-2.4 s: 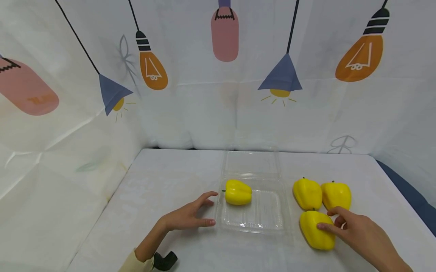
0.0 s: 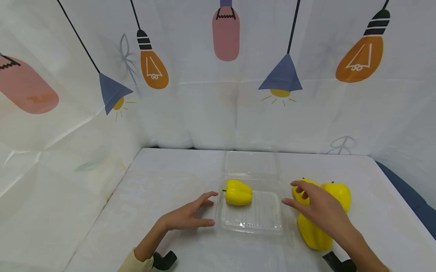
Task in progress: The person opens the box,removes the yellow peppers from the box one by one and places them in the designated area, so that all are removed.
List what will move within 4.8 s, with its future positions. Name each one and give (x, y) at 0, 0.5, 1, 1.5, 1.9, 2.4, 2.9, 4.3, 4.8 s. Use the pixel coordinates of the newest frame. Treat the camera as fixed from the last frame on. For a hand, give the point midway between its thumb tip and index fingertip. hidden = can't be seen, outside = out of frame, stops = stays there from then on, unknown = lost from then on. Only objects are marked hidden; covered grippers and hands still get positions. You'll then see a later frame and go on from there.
right hand: (289, 196) (279, 192) (269, 192) (262, 191) (257, 190) (251, 191) (245, 192) (235, 193) (234, 193)

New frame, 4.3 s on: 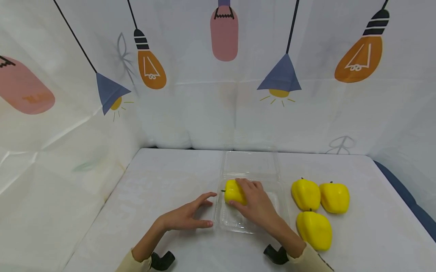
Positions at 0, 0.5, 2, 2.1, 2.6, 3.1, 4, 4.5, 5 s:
yellow bell pepper: (237, 193) (237, 193) (238, 194) (238, 194) (239, 194) (246, 194) (261, 191) (271, 192) (281, 193)
right hand: (234, 194) (232, 193) (233, 196) (233, 196) (236, 197) (243, 194) (259, 190) (269, 188) (280, 187)

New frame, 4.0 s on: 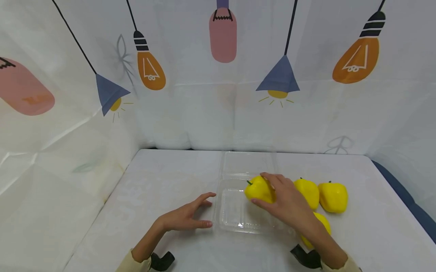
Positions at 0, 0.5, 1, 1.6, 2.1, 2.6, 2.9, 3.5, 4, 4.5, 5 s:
yellow bell pepper: (260, 191) (270, 192) (280, 192) (295, 193) (306, 194) (319, 196) (325, 200) (334, 205) (342, 210) (348, 215) (351, 220)
right hand: (258, 190) (267, 188) (279, 187) (295, 188) (307, 189) (320, 190) (326, 192) (336, 197) (346, 202) (353, 207) (357, 215)

